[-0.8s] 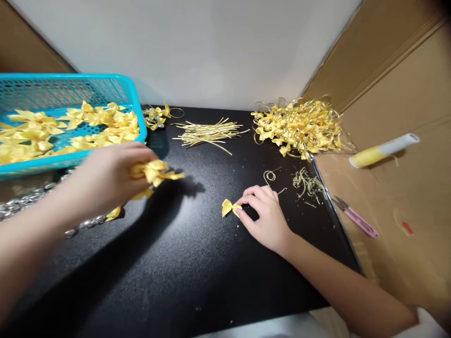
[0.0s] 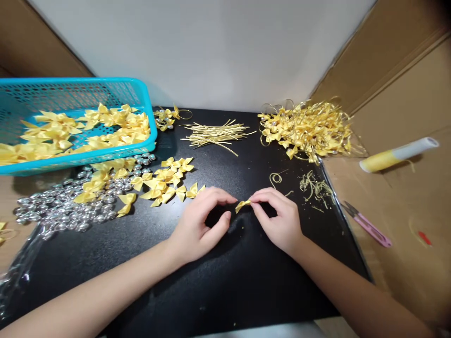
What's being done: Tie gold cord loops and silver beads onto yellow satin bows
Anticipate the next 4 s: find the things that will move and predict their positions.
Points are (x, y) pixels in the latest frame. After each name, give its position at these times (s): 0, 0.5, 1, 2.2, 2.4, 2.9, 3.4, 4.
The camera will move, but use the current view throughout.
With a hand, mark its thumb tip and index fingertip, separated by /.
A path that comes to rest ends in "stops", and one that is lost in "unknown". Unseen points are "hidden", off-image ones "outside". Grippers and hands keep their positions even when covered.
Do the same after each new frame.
yellow satin bow: (244, 204) (251, 197) (253, 189) (240, 220) (240, 221) (237, 217) (240, 217) (239, 228)
bunch of yellow satin bows: (168, 180) (195, 171) (191, 176) stops
yellow satin bow: (195, 192) (195, 192) (235, 197) (202, 190) stops
left hand: (225, 209)/(232, 200) (211, 207)/(206, 179) (231, 204)/(232, 207) (236, 215)/(235, 200) (240, 219)/(239, 202) (233, 216)/(234, 214) (234, 217)/(235, 219) (239, 224)/(231, 227)
right hand: (255, 201)/(250, 205) (259, 194)/(256, 198) (260, 185)/(261, 184) (239, 210)/(233, 212) (238, 210)/(232, 208) (239, 213)/(241, 211) (245, 214)/(243, 218) (241, 222)/(248, 226)

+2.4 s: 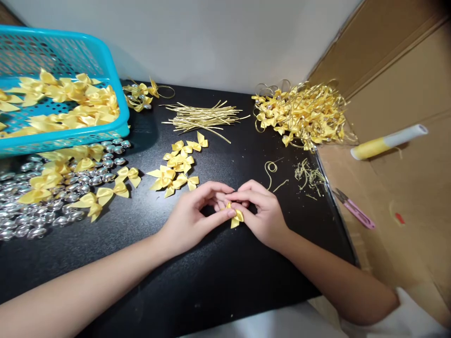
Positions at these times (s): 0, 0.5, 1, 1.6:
left hand: (236, 212)/(234, 195) (228, 209)/(229, 208) (229, 211)/(230, 213) (234, 217)/(226, 221)
right hand: (233, 203)/(226, 202) (235, 206)/(237, 204) (240, 207)/(238, 211) (237, 215)/(243, 219)

